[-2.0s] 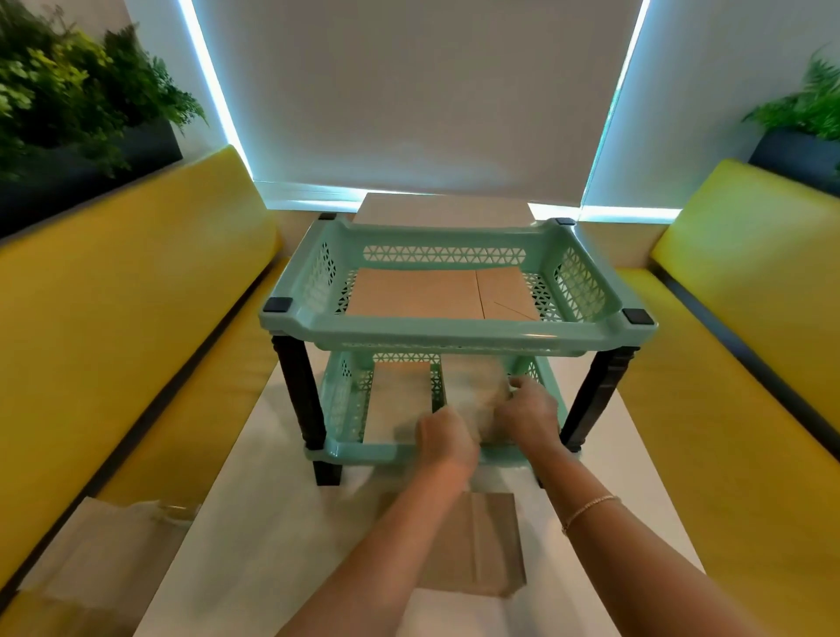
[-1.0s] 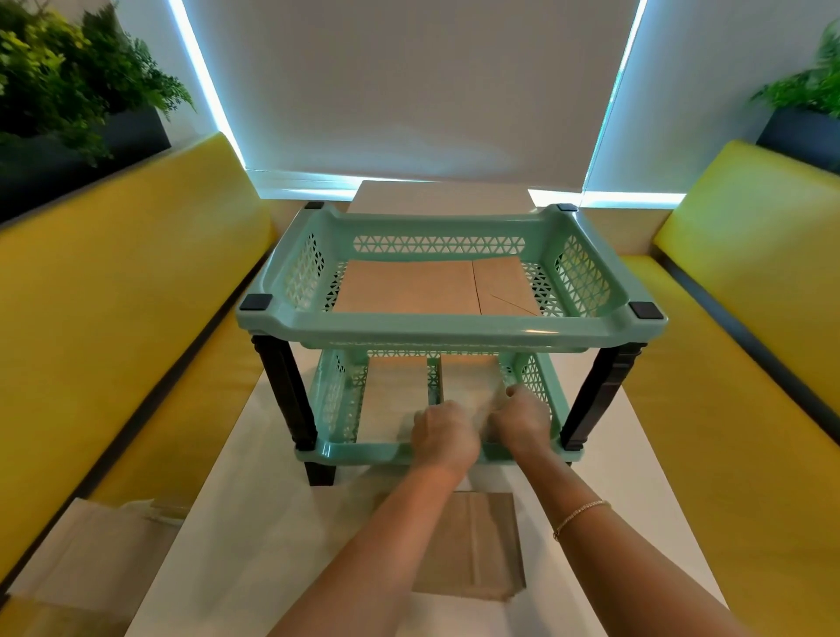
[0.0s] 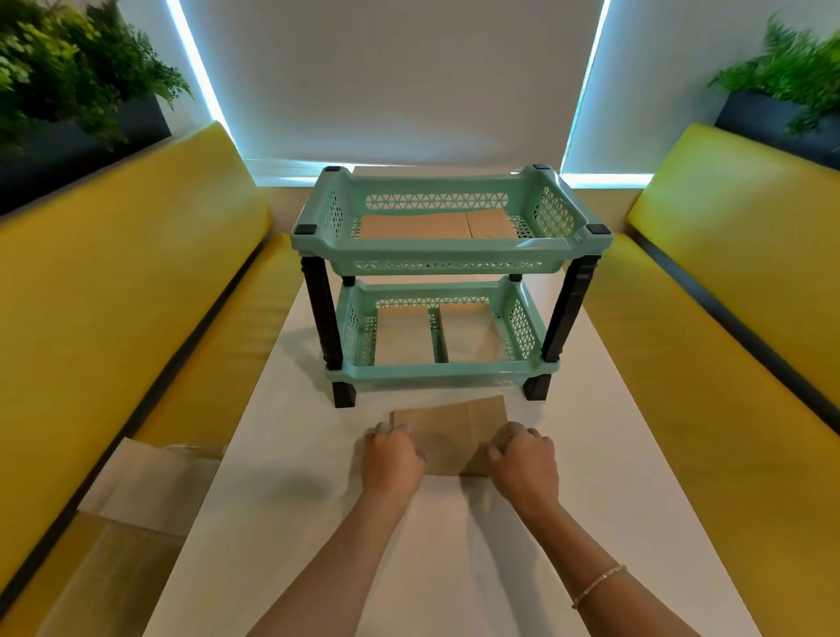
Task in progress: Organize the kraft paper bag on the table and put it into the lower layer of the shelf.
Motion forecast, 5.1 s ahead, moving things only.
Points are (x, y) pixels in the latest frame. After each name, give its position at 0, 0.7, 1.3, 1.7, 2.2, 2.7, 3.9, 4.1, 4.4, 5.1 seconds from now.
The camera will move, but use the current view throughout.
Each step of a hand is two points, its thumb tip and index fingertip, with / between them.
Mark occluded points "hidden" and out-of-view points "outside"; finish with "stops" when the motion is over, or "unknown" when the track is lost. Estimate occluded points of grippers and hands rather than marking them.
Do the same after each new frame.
bundle of kraft paper bags: (450, 437) (448, 435) (451, 458) (459, 483) (455, 495) (451, 471) (404, 324) (403, 328) stops
left hand: (419, 444)/(407, 426) (416, 442)/(406, 424) (428, 460)/(389, 407) (439, 492)/(427, 472) (425, 506)/(413, 486) (430, 457)/(424, 448) (381, 337)/(376, 330) (379, 342)/(374, 335) (385, 346)/(380, 338) (385, 346)/(381, 342)
right hand: (489, 439)/(502, 440) (491, 434)/(496, 415) (512, 478)/(504, 466) (491, 499)/(493, 484) (497, 505)/(493, 493) (481, 514)/(486, 501) (430, 339)/(436, 313) (426, 336)/(429, 313) (427, 339)/(434, 310) (418, 344)/(421, 337)

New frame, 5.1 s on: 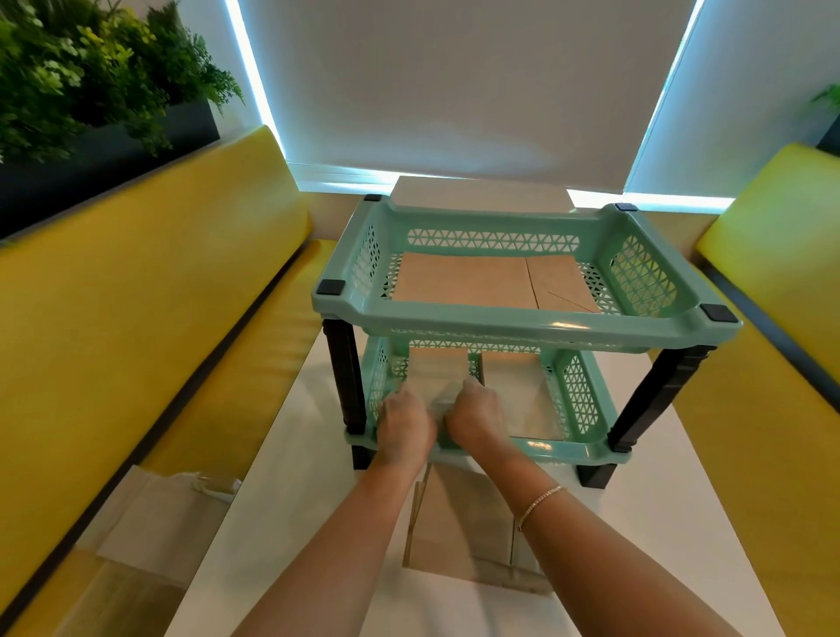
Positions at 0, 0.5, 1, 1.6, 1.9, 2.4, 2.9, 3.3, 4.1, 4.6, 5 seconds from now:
bundle of kraft paper bags: (475, 527) (475, 527) (486, 534) (482, 532) (480, 531) (497, 631) (495, 630) (509, 629) (523, 400) (518, 391) (517, 392)
left hand: (416, 404)/(411, 397) (464, 492)/(453, 469) (451, 530)/(431, 501) (448, 526)/(431, 496) (454, 532)/(410, 475) (465, 613)/(435, 556) (452, 635)/(443, 583) (501, 628)/(497, 598) (498, 425)/(470, 381) (494, 400)/(485, 376) (500, 399)/(492, 383)
right hand: (455, 405)/(458, 395) (547, 494)/(550, 473) (545, 552)/(547, 548) (541, 542)/(535, 523) (527, 550)/(529, 526) outside/(547, 615) outside/(553, 626) outside/(514, 617) (557, 429)/(572, 391) (550, 402)/(554, 378) (549, 405)/(555, 380)

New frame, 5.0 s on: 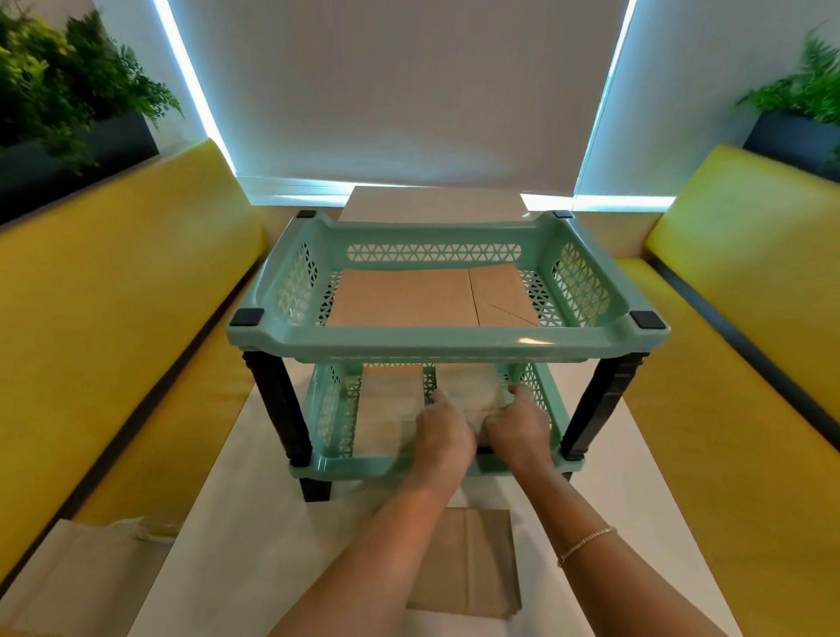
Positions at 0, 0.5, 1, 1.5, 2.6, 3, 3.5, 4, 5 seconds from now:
bundle of kraft paper bags: (455, 560) (455, 560) (455, 560) (455, 560) (434, 570) outside (426, 628) (441, 621) (392, 402)
left hand: (453, 415)/(445, 398) (458, 421)/(448, 400) (452, 424)/(443, 399) (426, 487)/(421, 465) (407, 588)/(340, 509) outside/(385, 621) outside/(372, 626) outside/(415, 605) (352, 409)/(350, 387)
right hand: (501, 417)/(508, 390) (501, 425)/(510, 397) (498, 428)/(513, 403) (505, 499)/(515, 472) (508, 615)/(485, 571) outside outside outside/(452, 626) (410, 429)/(427, 385)

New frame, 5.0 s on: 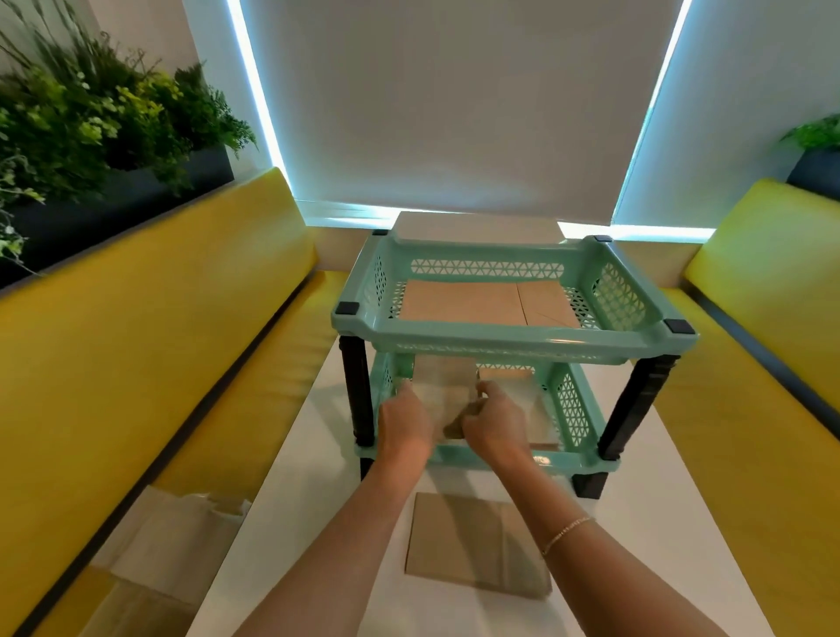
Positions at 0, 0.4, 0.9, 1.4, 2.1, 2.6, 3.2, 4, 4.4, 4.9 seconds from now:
bundle of kraft paper bags: (475, 544) (475, 544) (475, 544) (475, 544) (477, 553) (473, 553) (475, 548) outside (504, 633) (500, 633)
left hand: (411, 399)/(408, 381) (414, 414)/(407, 391) (420, 414)/(414, 404) (447, 423)/(444, 406) (443, 537)/(435, 516) (442, 530)/(433, 507) (444, 539)/(419, 490) (465, 633)/(446, 581) (458, 597)/(455, 567) (486, 604)/(466, 568)
right hand: (461, 419)/(476, 383) (457, 419)/(466, 392) (455, 417)/(453, 418) (493, 435)/(492, 423) (526, 558)/(541, 517) (526, 549)/(529, 513) (518, 561)/(536, 506) (532, 631)/(527, 609) (547, 622)/(555, 576) (527, 634)/(512, 604)

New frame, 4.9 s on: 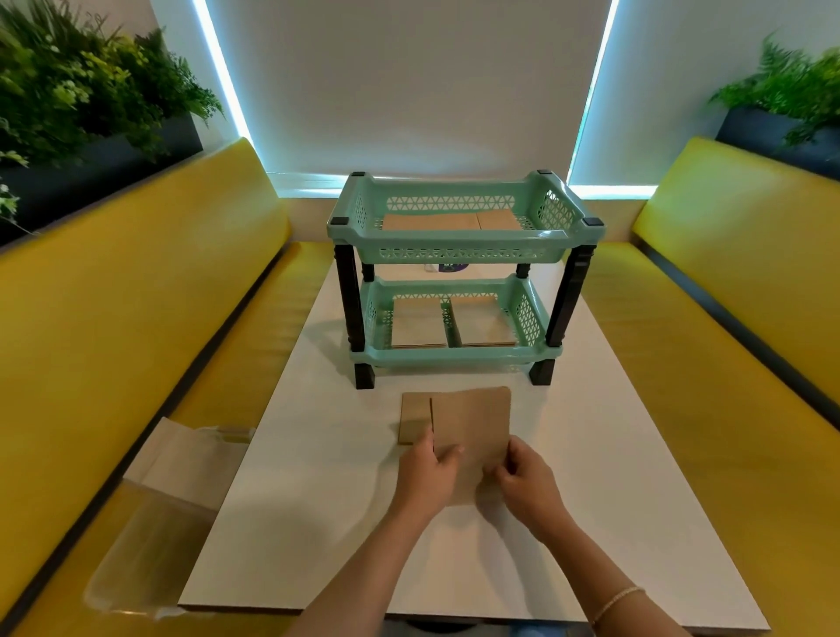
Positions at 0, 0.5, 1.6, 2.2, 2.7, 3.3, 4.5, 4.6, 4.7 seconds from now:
bundle of kraft paper bags: (470, 440) (477, 447) (418, 315) stops
bundle of kraft paper bags: (423, 418) (423, 418) (423, 418) (423, 418) (423, 418) (423, 418) (450, 429) (451, 425) (456, 419)
left hand: (461, 439)/(446, 424) (445, 463)/(437, 457) (397, 319)/(391, 303) (401, 328)/(393, 318) (398, 330)/(389, 317) (407, 322)/(399, 306) (438, 451)/(387, 403) (433, 445)/(377, 398) (436, 435)/(383, 398)
right hand: (493, 464)/(481, 446) (491, 461)/(486, 453) (427, 321)/(445, 292) (422, 330)/(440, 307) (426, 333)/(443, 310) (435, 325)/(447, 301) (479, 441)/(505, 414) (489, 439)/(498, 409) (497, 437)/(489, 412)

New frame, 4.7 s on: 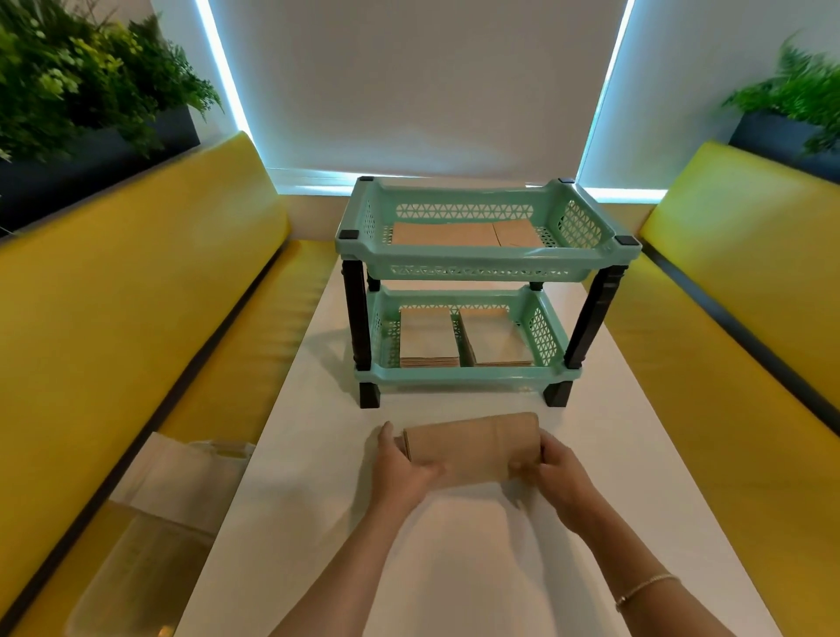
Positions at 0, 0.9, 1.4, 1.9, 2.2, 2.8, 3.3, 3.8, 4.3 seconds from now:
bundle of kraft paper bags: (471, 450) (478, 454) (486, 429) (494, 421) (490, 449) (495, 348) (501, 326) (496, 331) (495, 330)
left hand: (447, 465)/(390, 420) (445, 462)/(430, 438) (489, 446)/(475, 415) (452, 418)/(458, 395) (456, 443)/(461, 424) (476, 366)/(463, 355) (502, 338)/(473, 313) (489, 354)/(475, 332) (483, 354)/(471, 332)
right hand: (515, 469)/(505, 441) (510, 455)/(509, 431) (496, 456)/(489, 435) (522, 438)/(537, 422) (519, 460)/(517, 446) (515, 381)/(508, 367) (524, 326)/(533, 307) (524, 337)/(529, 322) (522, 343)/(526, 333)

